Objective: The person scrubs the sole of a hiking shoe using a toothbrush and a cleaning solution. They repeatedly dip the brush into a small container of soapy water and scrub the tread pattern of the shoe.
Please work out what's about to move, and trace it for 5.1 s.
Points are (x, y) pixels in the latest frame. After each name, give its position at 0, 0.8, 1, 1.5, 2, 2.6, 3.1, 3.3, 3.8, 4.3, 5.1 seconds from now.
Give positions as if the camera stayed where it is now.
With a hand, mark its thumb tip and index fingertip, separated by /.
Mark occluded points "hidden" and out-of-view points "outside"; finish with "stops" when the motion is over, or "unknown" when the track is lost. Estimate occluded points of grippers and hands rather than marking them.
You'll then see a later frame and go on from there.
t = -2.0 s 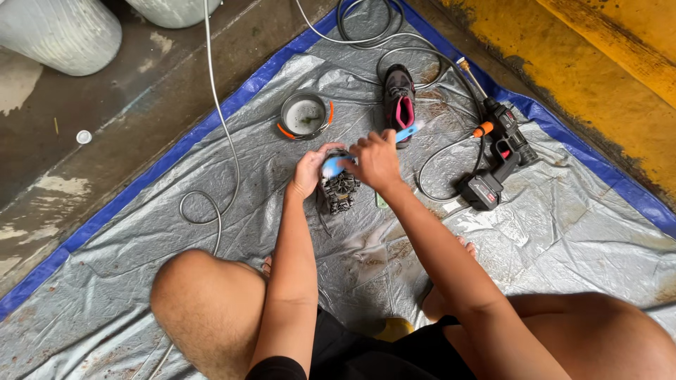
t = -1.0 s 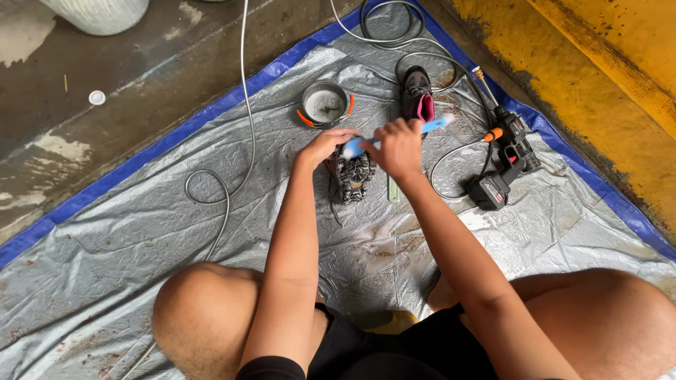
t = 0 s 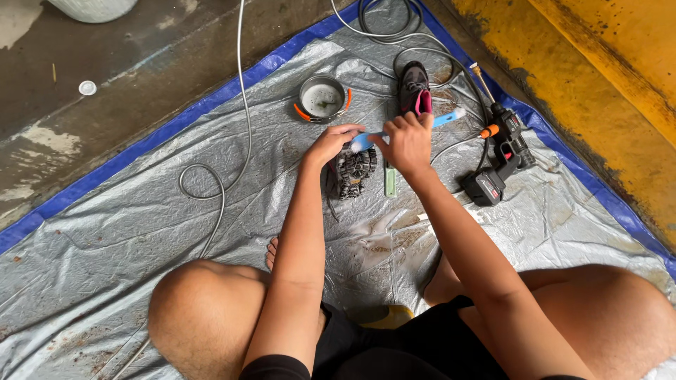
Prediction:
blue cleaning brush: (407, 129) (409, 145) (411, 142) (412, 159) (409, 145) (409, 151) (418, 149) (396, 148) (393, 147) (397, 140) (410, 138)
right hand: (372, 138)/(386, 135) (378, 142)/(395, 145) (377, 142)/(394, 146) (382, 149)/(397, 160) (377, 140)/(397, 145) (376, 147)/(397, 153) (385, 144)/(404, 150) (361, 148)/(384, 148) (360, 153)/(382, 149) (362, 150)/(386, 144) (377, 145)/(400, 139)

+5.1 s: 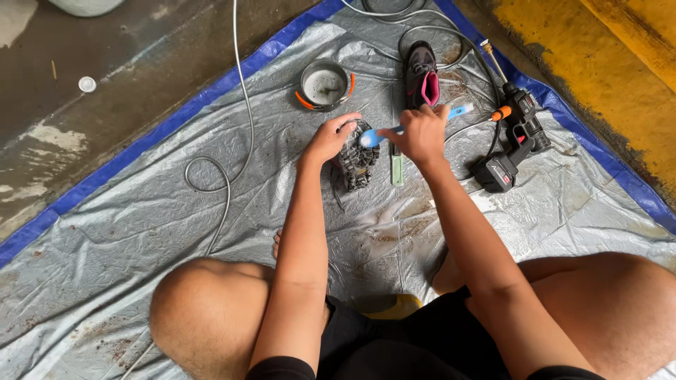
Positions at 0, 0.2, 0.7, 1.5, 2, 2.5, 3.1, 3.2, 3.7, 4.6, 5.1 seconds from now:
blue cleaning brush: (415, 125) (384, 147) (408, 131) (401, 136) (403, 131) (396, 135) (392, 144) (410, 137) (403, 148) (406, 142) (407, 136)
left hand: (354, 122)/(363, 113) (357, 124)/(366, 114) (356, 122)/(363, 113) (358, 127)/(362, 115) (357, 128)/(361, 117) (361, 127)/(365, 116) (351, 128)/(356, 117) (350, 128)/(355, 117) (351, 133)/(349, 119) (357, 133)/(355, 120) (356, 127)/(359, 119)
right hand: (380, 134)/(405, 127) (353, 162)/(372, 150) (372, 140)/(396, 133) (365, 149)/(386, 140) (368, 143)/(387, 136) (359, 146)/(379, 140) (359, 149)/(380, 146) (374, 141)/(397, 139) (371, 149)/(390, 147) (371, 140)/(393, 143) (371, 138)/(393, 137)

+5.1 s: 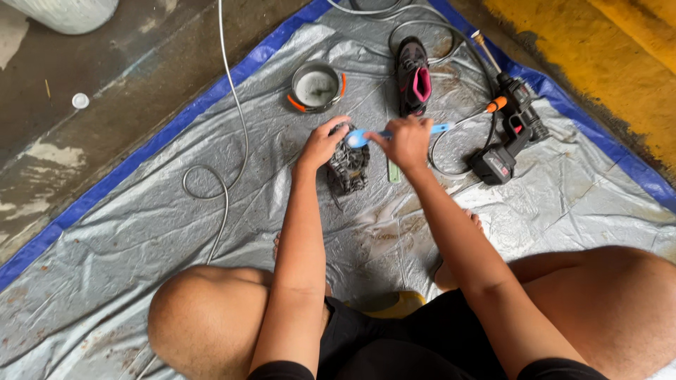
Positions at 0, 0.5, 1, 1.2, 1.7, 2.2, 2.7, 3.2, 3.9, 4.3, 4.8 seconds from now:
blue cleaning brush: (400, 133) (414, 133) (417, 131) (412, 134) (417, 129) (409, 131) (397, 141) (411, 153) (393, 170) (398, 136) (400, 130)
right hand: (364, 137)/(387, 135) (379, 132)/(404, 135) (381, 128)/(404, 133) (378, 134)/(402, 137) (379, 132)/(406, 134) (375, 129)/(401, 134) (367, 137)/(386, 145) (377, 147)/(398, 157) (365, 159)/(384, 174) (367, 146)/(388, 141) (365, 145)/(391, 136)

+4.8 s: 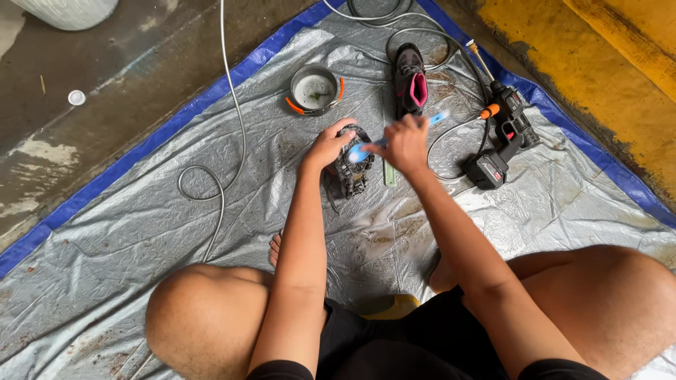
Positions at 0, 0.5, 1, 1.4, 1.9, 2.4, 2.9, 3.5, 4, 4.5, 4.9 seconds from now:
blue cleaning brush: (398, 135) (376, 154) (396, 143) (406, 140) (375, 155) (410, 160) (414, 159) (406, 147) (403, 149) stops
right hand: (363, 149)/(389, 140) (346, 171)/(366, 158) (366, 156)/(386, 146) (372, 151)/(395, 143) (344, 168)/(364, 158) (381, 157)/(402, 159) (384, 155)/(404, 159) (375, 146)/(396, 148) (373, 148)/(393, 151) (372, 149)/(390, 155) (377, 145)/(392, 154)

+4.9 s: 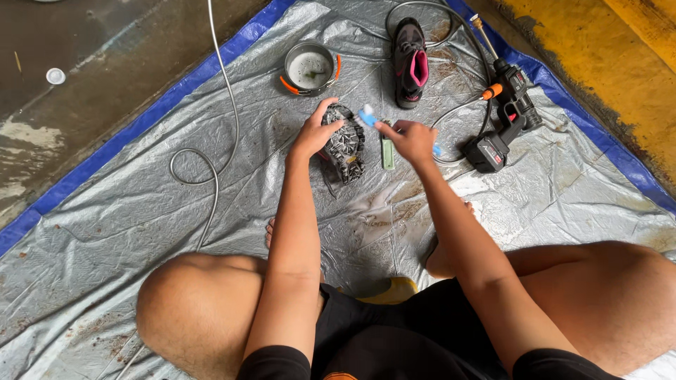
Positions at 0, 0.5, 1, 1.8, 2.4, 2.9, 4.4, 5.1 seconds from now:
blue cleaning brush: (399, 133) (399, 160) (382, 135) (388, 81) (389, 89) (401, 118) (377, 133) (382, 139)
black hiking shoe with soapy tread: (343, 144) (340, 142) (341, 145) (349, 138) (368, 157) (353, 139) (349, 137) (347, 140)
left hand: (344, 122)/(339, 98) (339, 122)/(333, 94) (336, 117)/(344, 110) (344, 119)/(345, 96) (364, 132)/(362, 112) (353, 123)/(351, 95) (352, 125)/(344, 94) (350, 132)/(346, 97)
right hand: (373, 126)/(388, 135) (384, 154)/(389, 167) (369, 132)/(371, 124) (386, 87)/(383, 69) (372, 84)/(369, 83) (387, 112)/(384, 108) (369, 127)/(370, 111) (366, 136)/(366, 125)

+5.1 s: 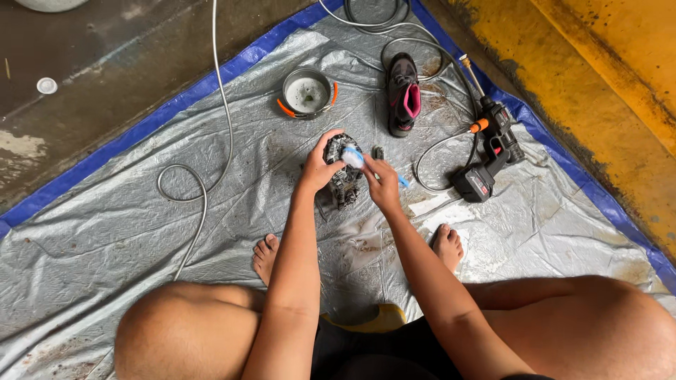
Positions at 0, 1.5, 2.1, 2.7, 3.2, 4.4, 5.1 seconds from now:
blue cleaning brush: (376, 170) (385, 165) (388, 163) (377, 174) (384, 174) (396, 165) (392, 155)
left hand: (346, 162)/(343, 128) (351, 165)/(347, 132) (353, 164)/(350, 131) (353, 173)/(351, 140) (353, 175)/(353, 141) (351, 167)/(349, 135) (338, 168)/(333, 135)
right hand: (360, 166)/(361, 155) (369, 155)/(367, 147) (371, 152)/(369, 145) (350, 162)/(363, 155) (373, 162)/(370, 160) (371, 149)/(369, 146) (360, 170)/(362, 158)

